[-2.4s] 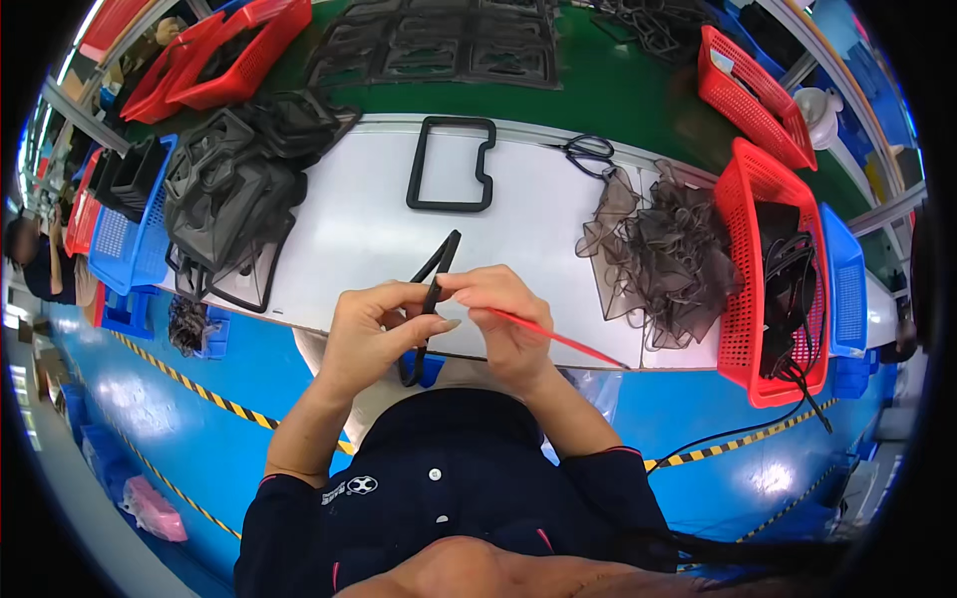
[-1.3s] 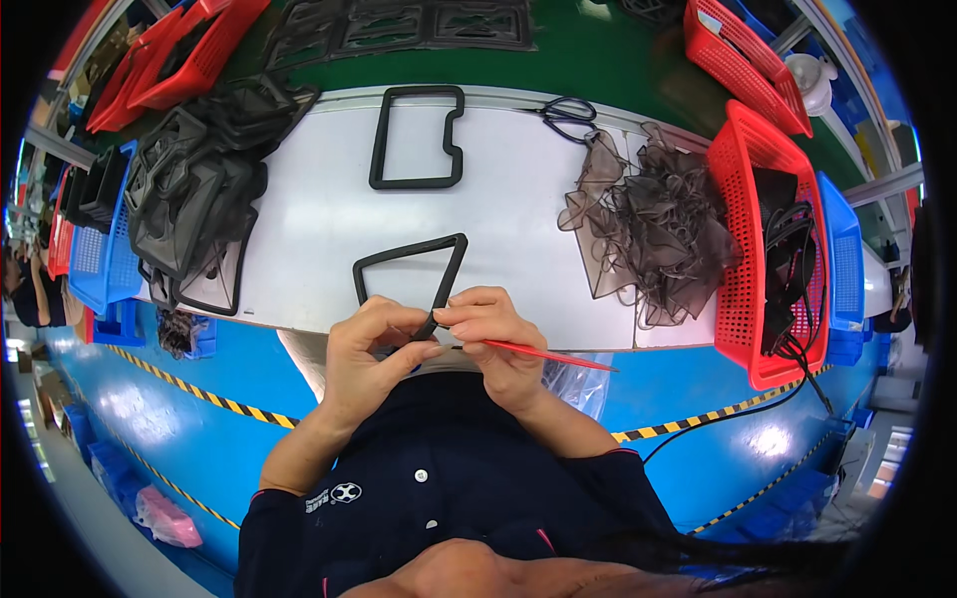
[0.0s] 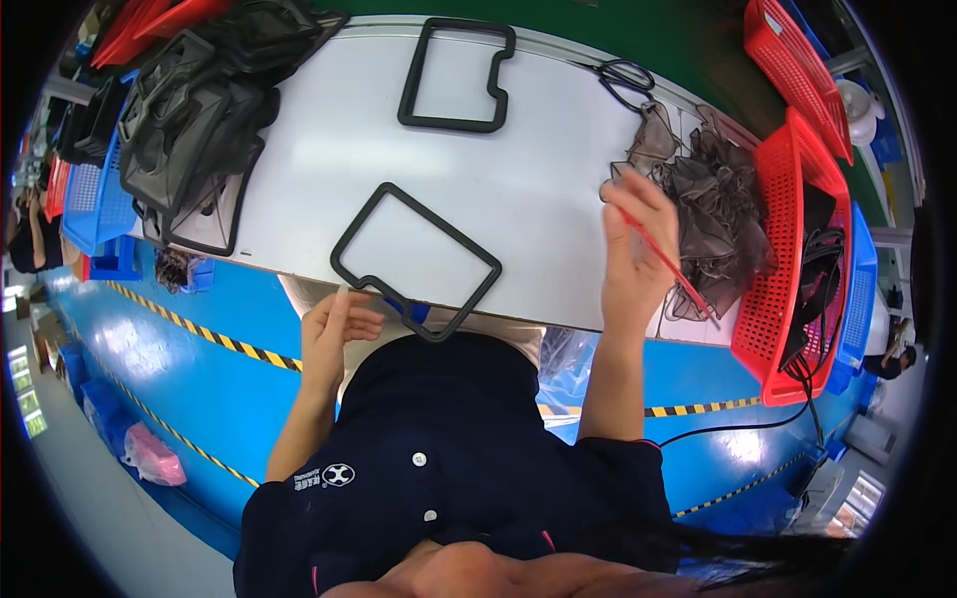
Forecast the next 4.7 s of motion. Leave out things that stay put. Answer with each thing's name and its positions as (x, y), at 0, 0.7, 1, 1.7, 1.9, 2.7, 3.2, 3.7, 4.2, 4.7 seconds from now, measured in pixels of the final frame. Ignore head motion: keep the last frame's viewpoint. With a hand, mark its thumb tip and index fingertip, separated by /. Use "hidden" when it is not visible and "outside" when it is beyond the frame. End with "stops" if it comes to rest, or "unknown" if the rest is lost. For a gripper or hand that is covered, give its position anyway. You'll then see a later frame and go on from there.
red tweezers: (664, 260) (462, 238) (503, 215) (520, 209) (507, 209) (465, 269) (758, 251) (755, 273) (461, 166) (524, 54)
black notched rubber gasket: (416, 260) (386, 251) (425, 241) (423, 225) (415, 229) (407, 248) (351, 222) (327, 230) (428, 180) (449, 68)
thin rubber trim strip: hidden hidden hidden hidden hidden (395, 191) (569, 216) (686, 222) hidden hidden
left hand: (344, 295)/(368, 302) (330, 217)/(350, 216) (358, 203)/(388, 204) (359, 207)/(393, 201) (352, 209)/(385, 203) (352, 207)/(376, 208) (254, 228)/(272, 228) (259, 195)/(278, 190) (383, 191)/(352, 212) (398, 61)/(369, 82)
right hand: (605, 208)/(608, 191) (394, 258)/(374, 249) (423, 223)/(406, 207) (437, 213)/(412, 196) (422, 216)/(401, 199) (426, 210)/(423, 189) (732, 219)/(732, 211) (710, 208)/(704, 194) (456, 179)/(493, 172) (486, 90)/(514, 98)

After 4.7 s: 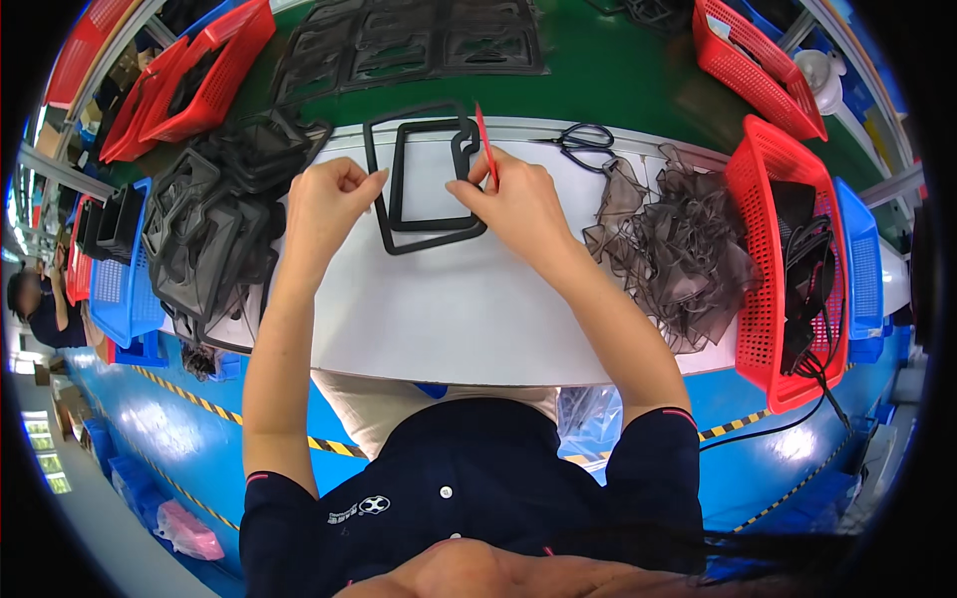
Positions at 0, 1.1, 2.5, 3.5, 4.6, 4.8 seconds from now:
red tweezers: (486, 149) (517, 118) (462, 271) hidden (483, 282) (474, 278)
black notched rubber gasket: hidden (267, 150) (405, 295) (378, 338) (465, 344) (459, 348)
translucent rubber scrap film: hidden hidden (408, 282) (696, 224) hidden hidden
left hand: (381, 174)/(360, 196) (268, 138)/(262, 119) (382, 295)/(394, 274) (351, 325)/(346, 329) (392, 335)/(373, 285) (391, 319)/(381, 280)
right hand: (459, 191)/(485, 192) (501, 130)/(489, 151) (419, 309)/(406, 318) (722, 210)/(725, 218) (445, 293)/(425, 296) (448, 279)/(423, 282)

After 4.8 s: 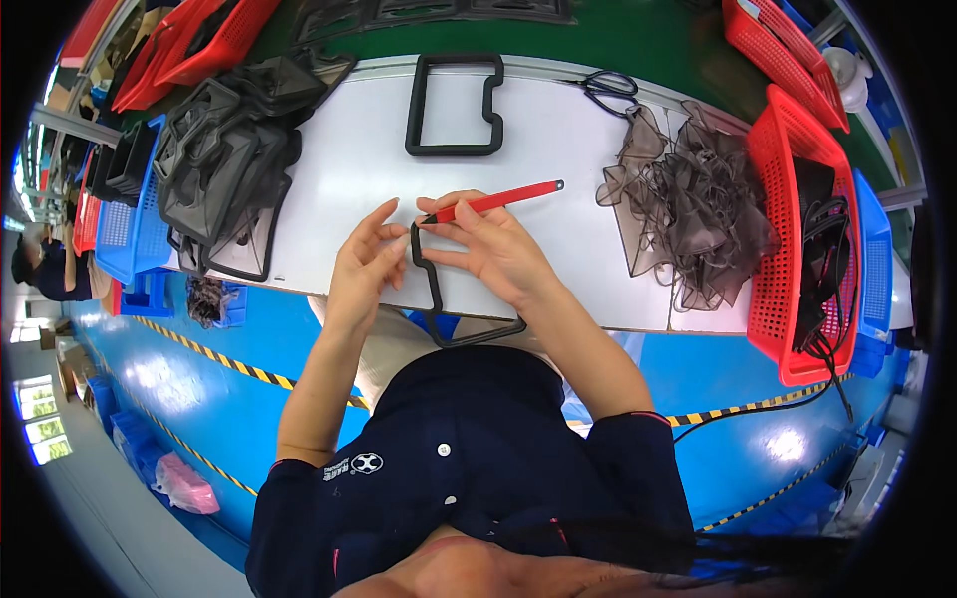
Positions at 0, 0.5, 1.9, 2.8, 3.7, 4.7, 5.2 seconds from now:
red tweezers: (492, 202) (508, 193) (627, 243) (710, 236) (518, 63) (508, 75) (475, 106)
black notched rubber gasket: (471, 277) (472, 288) (436, 239) (390, 238) (451, 88) (456, 98) (460, 99)
thin rubber trim strip: hidden hidden (522, 214) (649, 210) hidden hidden hidden
left hand: (403, 243)/(395, 206) (412, 254)/(418, 235) (359, 235)/(353, 213) (310, 220)/(315, 206) (411, 104)/(384, 144) (384, 81)/(377, 103) (452, 164)/(452, 141)
right hand: (465, 200)/(440, 204) (483, 194)/(453, 191) (592, 204)/(591, 192) (660, 209)/(656, 194) (484, 84)/(517, 111) (487, 107)/(523, 121) (489, 124)/(512, 120)

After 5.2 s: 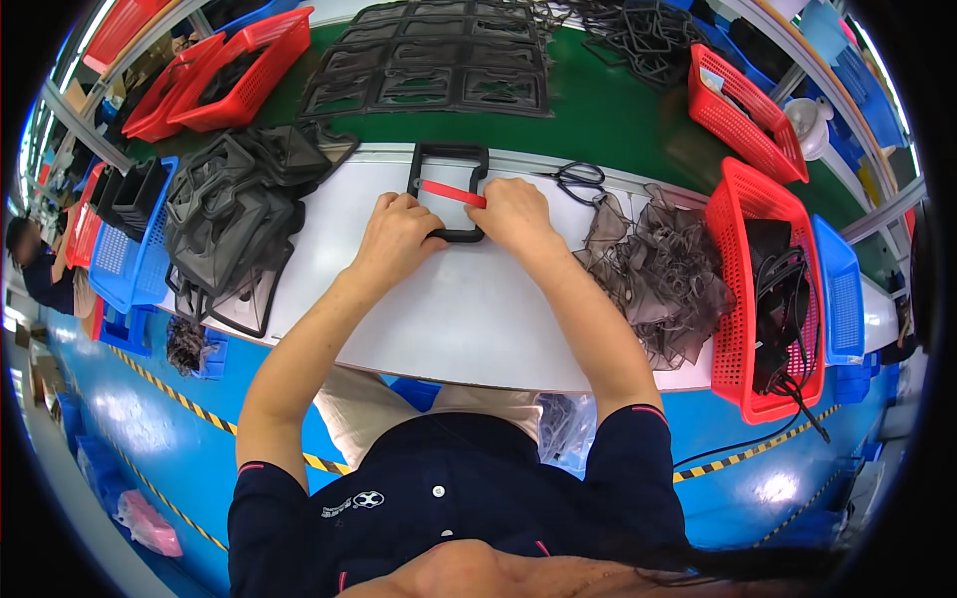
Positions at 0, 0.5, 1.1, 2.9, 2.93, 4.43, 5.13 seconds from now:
red tweezers: (459, 196) (560, 168) (355, 172) (484, 261) (485, 264) (698, 275) (695, 314)
black notched rubber gasket: hidden hidden hidden (413, 286) (415, 289) (405, 274) (417, 313)
translucent rubber scrap film: hidden hidden hidden (413, 312) (416, 313) (585, 274) (637, 266)
left hand: (437, 249)/(438, 227) (466, 513)/(495, 465) (788, 553)/(817, 487) (367, 254)/(383, 242) (372, 257)/(387, 246) (337, 283)/(330, 286) (364, 335)/(359, 321)
right hand: (470, 213)/(491, 209) (529, 180)/(527, 176) (356, 194)/(349, 201) (435, 260)/(413, 250) (434, 262)/(413, 254) (674, 259)/(671, 255) (644, 264)/(648, 249)

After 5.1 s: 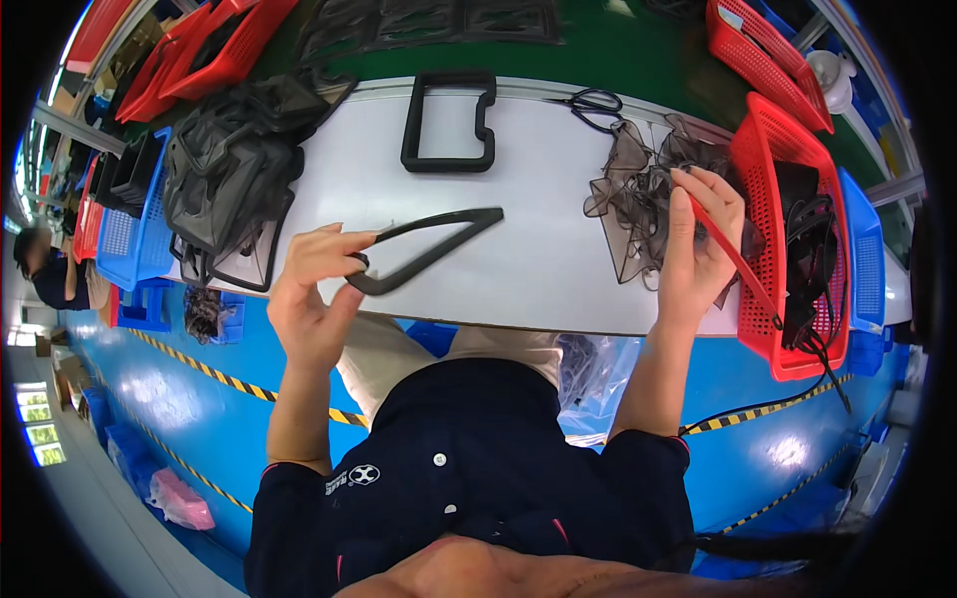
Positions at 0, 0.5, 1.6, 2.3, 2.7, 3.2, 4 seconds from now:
red tweezers: (730, 251) (502, 225) (477, 285) (727, 200) (739, 239) (623, 239) (582, 293)
black notched rubber gasket: (423, 250) (447, 276) (445, 286) (397, 255) (388, 227) (440, 257) (441, 259)
left hand: (364, 276)/(357, 260) (381, 283)/(379, 236) (406, 258)/(409, 249) (339, 253)/(337, 243) (338, 248)/(333, 235) (351, 286)/(362, 267) (409, 295)/(392, 285)
right hand: (673, 192)/(677, 176) (451, 236)/(434, 234) (433, 267)/(426, 256) (708, 191)/(709, 187) (698, 187)/(701, 173) (570, 226)/(568, 211) (530, 286)/(524, 270)

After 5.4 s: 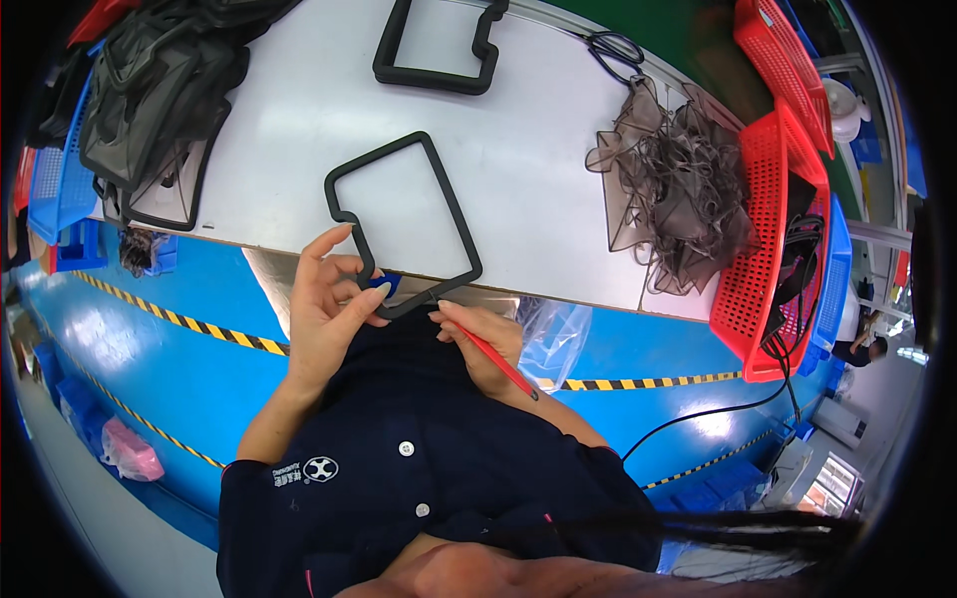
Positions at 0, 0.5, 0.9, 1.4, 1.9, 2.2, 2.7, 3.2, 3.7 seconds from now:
red tweezers: (487, 351) (512, 344) (715, 242) (761, 222) (472, 277) (603, 96) outside (501, 13) (444, 29)
black notched rubber gasket: (404, 224) (405, 225) (400, 221) (379, 218) (366, 237) (441, 107) (438, 26) (438, 32) (434, 34)
left hand: (379, 291)/(347, 226) (379, 294)/(351, 227) (373, 288)/(345, 223) (336, 279)/(302, 210) (345, 207)/(325, 81) (380, 123)/(367, 88) outside (399, 11)/outside (398, 38)/outside
right hand: (445, 324)/(439, 301) (479, 310)/(479, 285) (673, 210)/(671, 197) (724, 180)/(715, 168) (443, 248)/(454, 221) (493, 113)/(483, 138) (483, 13)/(508, 46) (478, 46)/(510, 67) (479, 68)/(492, 64)

